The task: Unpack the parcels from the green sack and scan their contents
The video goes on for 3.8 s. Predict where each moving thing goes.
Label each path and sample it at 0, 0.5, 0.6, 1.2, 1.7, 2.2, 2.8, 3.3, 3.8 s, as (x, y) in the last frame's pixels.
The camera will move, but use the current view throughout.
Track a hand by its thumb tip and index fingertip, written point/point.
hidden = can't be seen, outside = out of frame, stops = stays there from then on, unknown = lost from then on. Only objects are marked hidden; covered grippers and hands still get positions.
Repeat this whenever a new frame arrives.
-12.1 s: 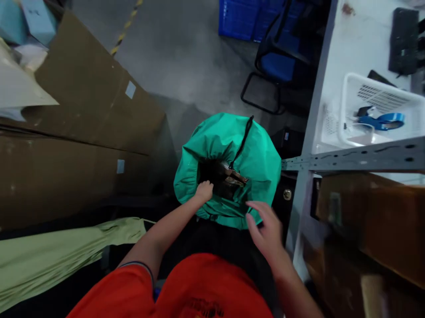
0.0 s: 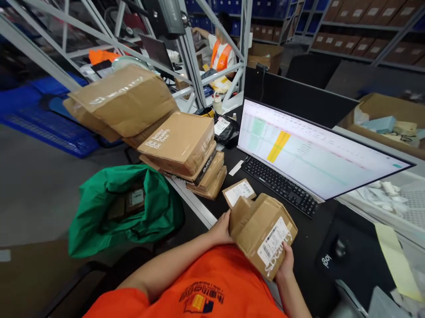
brown 'beauty' parcel with white label: (264, 234) (261, 226) (249, 204) (228, 178) (232, 180) (238, 181) stops
small flat brown parcel: (239, 193) (238, 189) (231, 180) (231, 203) stops
left hand: (239, 244)/(233, 210) (230, 198)/(228, 190) (223, 186)/(226, 186) (212, 213)/(214, 221) (228, 213)/(218, 194) (232, 220)/(223, 203) (216, 218)/(214, 216) (209, 227)/(210, 217) (171, 257)/(172, 251)
right hand: (280, 240)/(272, 231) (282, 232)/(271, 220) (267, 206)/(263, 200) (256, 176)/(248, 178) (246, 197)/(249, 188) (250, 183)/(247, 184) (258, 207)/(258, 200) (288, 247)/(288, 240) (222, 256)/(218, 257)

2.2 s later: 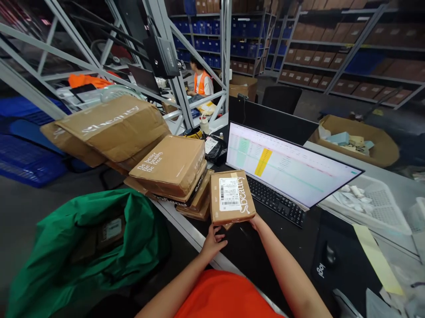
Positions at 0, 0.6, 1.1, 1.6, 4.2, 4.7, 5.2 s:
green sack: (93, 247) (93, 247) (93, 247) (93, 247) (103, 225) (109, 238) (101, 231)
left hand: (228, 240)/(217, 223) (212, 239)/(209, 238) (205, 251)/(205, 240) (161, 297)/(162, 288) (124, 268)/(126, 270) (123, 273)/(123, 279) (118, 270)/(121, 271)
right hand: (242, 198)/(239, 200) (253, 222)/(251, 215) (285, 260)/(284, 253) (221, 284)/(216, 286) (116, 270)/(122, 267) unknown

